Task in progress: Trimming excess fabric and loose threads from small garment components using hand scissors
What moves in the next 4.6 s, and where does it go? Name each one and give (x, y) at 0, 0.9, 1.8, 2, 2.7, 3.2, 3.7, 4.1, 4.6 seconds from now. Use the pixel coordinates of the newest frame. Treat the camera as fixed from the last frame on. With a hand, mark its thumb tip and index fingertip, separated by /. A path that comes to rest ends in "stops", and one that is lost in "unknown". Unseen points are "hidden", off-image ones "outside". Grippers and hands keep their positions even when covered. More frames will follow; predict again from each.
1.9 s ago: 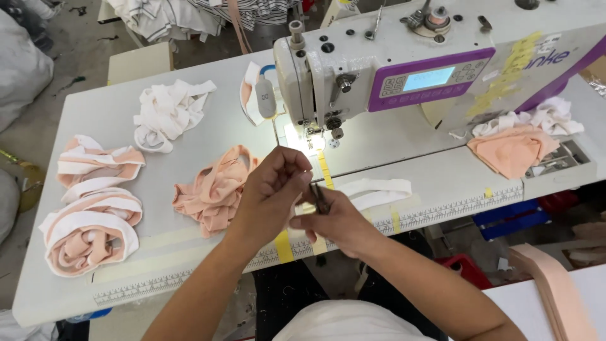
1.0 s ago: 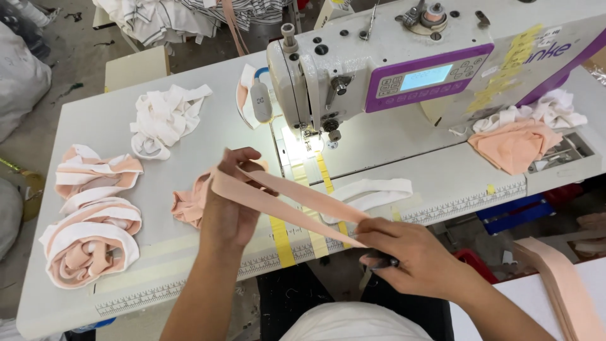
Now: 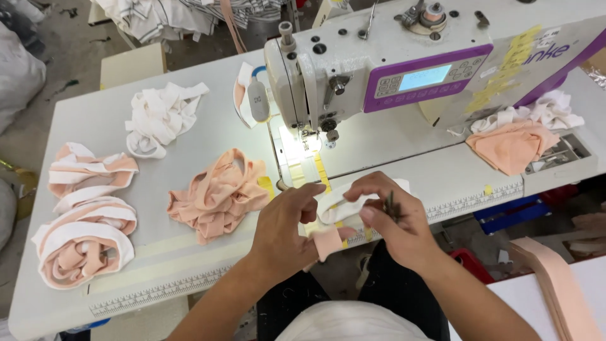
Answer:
black thread snips: (391, 208) (386, 205) (390, 262) (364, 240) (340, 223) (384, 268) (525, 276) (475, 270) (400, 261)
peach fabric loop: (328, 242) (273, 221) (238, 217) (253, 229) (252, 226) (236, 226) (217, 203) (213, 170) hidden
left hand: (347, 226)/(320, 187) (200, 169)/(274, 177) (198, 153)/(238, 160) (212, 152)/(249, 167) (192, 145)/(228, 167) (177, 151)/(220, 166) (170, 129)/(227, 143) (217, 130)/(213, 135) (317, 191)/(315, 189)
right hand: (363, 208)/(351, 198) (355, 213)/(359, 219) (356, 254)/(356, 247) (333, 235)/(335, 243) (312, 239)/(316, 246) (353, 264)/(362, 286) (472, 293)/(483, 292) (454, 270)/(468, 274) (396, 266)/(375, 244)

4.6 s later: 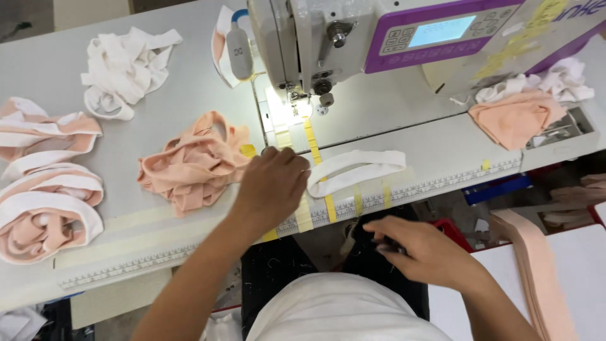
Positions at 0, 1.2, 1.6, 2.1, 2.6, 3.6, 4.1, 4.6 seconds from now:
black thread snips: (390, 246) (438, 218) (386, 251) (382, 239) (407, 227) (385, 210) (400, 205) (384, 208)
white fabric loop: (356, 170) (344, 181) (347, 198) (330, 245) (326, 235) (327, 224) (339, 230) (330, 223)
left hand: (304, 171)/(303, 168) (318, 157)/(325, 158) (331, 208)/(342, 191) (337, 239)/(343, 211) (336, 230)/(342, 210) (331, 222)/(336, 208) (332, 211)/(330, 215) (338, 215)/(341, 207)
right hand: (386, 251)/(364, 228) (412, 212)/(415, 209) (375, 241)/(369, 243) (361, 224)/(359, 230) (375, 222)/(374, 238) (355, 228)/(346, 206) (362, 212)/(363, 217) (370, 229)/(370, 193)

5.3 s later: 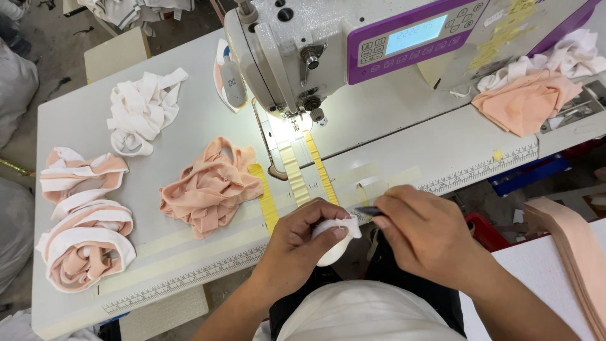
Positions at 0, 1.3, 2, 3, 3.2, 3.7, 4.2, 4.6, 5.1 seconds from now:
black thread snips: (371, 211) (365, 226) (385, 207) (395, 222) (403, 216) (385, 228) (393, 224) (377, 230) (396, 227)
white fabric loop: (336, 237) (335, 241) (337, 231) (332, 228) (328, 232) (336, 240) (340, 259) (321, 243) (323, 254)
left hand: (342, 227)/(349, 220) (343, 227)/(348, 226) (349, 231)/(353, 225) (331, 216)/(323, 212) (329, 219)/(322, 215) (348, 233)/(350, 227) (349, 254)/(351, 257) (334, 239)/(339, 233) (334, 247)/(336, 247)
right hand: (380, 217)/(376, 204) (367, 229)/(368, 214) (356, 216)/(360, 222) (366, 212)/(367, 224) (375, 209)/(376, 223) (353, 223)/(359, 232) (368, 238)/(375, 255) (346, 244)/(343, 227) (363, 239)/(363, 249)

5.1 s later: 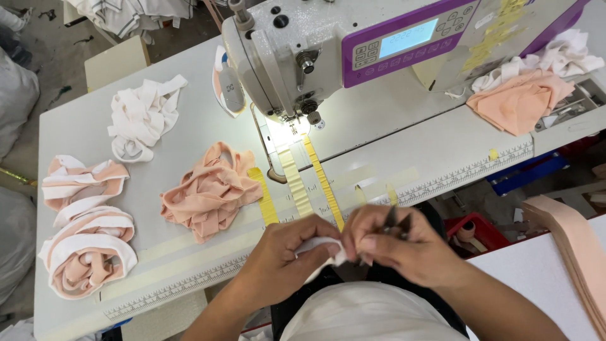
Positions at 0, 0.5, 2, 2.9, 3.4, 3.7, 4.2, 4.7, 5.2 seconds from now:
black thread snips: (396, 225) (388, 216) (359, 196) (367, 198) (383, 195) (394, 221) (377, 223) (378, 214) (391, 215)
white fabric loop: (324, 254) (308, 236) (327, 222) (329, 216) (336, 214) (342, 217) (337, 223) (338, 229) (327, 222)
left hand: (335, 247)/(337, 247) (305, 231)/(308, 231) (316, 201)/(320, 189) (325, 209)/(328, 196) (324, 206)/(325, 198) (337, 209)/(335, 217) (340, 215)/(333, 221) (348, 224)/(333, 214) (334, 218)/(319, 212)
right hand: (363, 238)/(363, 248) (366, 224)/(351, 201) (332, 199)/(334, 211) (341, 205)/(342, 209) (353, 199)/(358, 204) (357, 210)/(358, 210) (346, 214)/(347, 221) (345, 235)/(343, 228) (359, 207)/(360, 207)

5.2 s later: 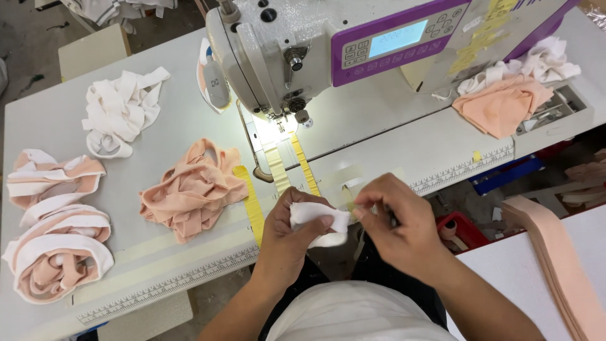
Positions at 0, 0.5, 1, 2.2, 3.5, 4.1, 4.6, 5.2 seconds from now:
black thread snips: (388, 216) (350, 221) (351, 218) (387, 203) (357, 224) (370, 237) (421, 201) (350, 219)
white fabric loop: (322, 223) (313, 222) (312, 224) (319, 232) (315, 228) (322, 236) (325, 239) (321, 235)
left hand: (330, 218)/(314, 212) (323, 214)/(297, 217) (321, 214)/(297, 218) (328, 220)/(308, 218) (328, 225)/(328, 222) (335, 233)/(341, 226) (330, 233)/(330, 225) (324, 221)/(325, 219)
right hand: (356, 207)/(357, 207) (346, 231)/(349, 214) (345, 227)/(350, 211) (368, 203)/(370, 214) (349, 228)/(352, 204) (352, 228)/(347, 214) (390, 199)/(387, 212) (348, 223)/(356, 211)

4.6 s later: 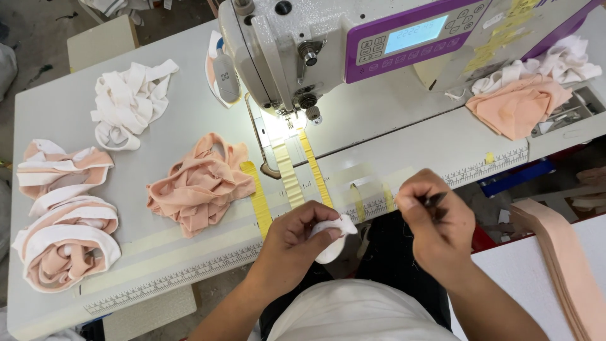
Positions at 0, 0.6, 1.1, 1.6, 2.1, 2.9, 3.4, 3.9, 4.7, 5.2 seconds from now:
black thread snips: (434, 202) (359, 217) (359, 216) (359, 217) (358, 217) (383, 254) (371, 260) (428, 265) (369, 238) (359, 249)
white fabric loop: (332, 237) (330, 232) (332, 233) (332, 230) (339, 228) (338, 234) (345, 234) (331, 210) (329, 236) (324, 231)
left hand: (338, 231)/(338, 222) (333, 218)/(333, 217) (336, 221)/(336, 220) (335, 218)/(335, 220) (342, 224)/(338, 232) (334, 218)/(344, 225) (338, 215)/(349, 215) (311, 197)/(310, 181) (312, 233)/(312, 218) (317, 235)/(311, 217)
right hand: (401, 198)/(398, 212) (357, 221)/(365, 210) (356, 221)/(365, 208) (356, 220)/(366, 208) (353, 224)/(346, 217) (374, 252)/(371, 241) (357, 227)/(353, 222) (398, 243)/(390, 264) (331, 235)/(326, 234) (332, 238)/(332, 240)

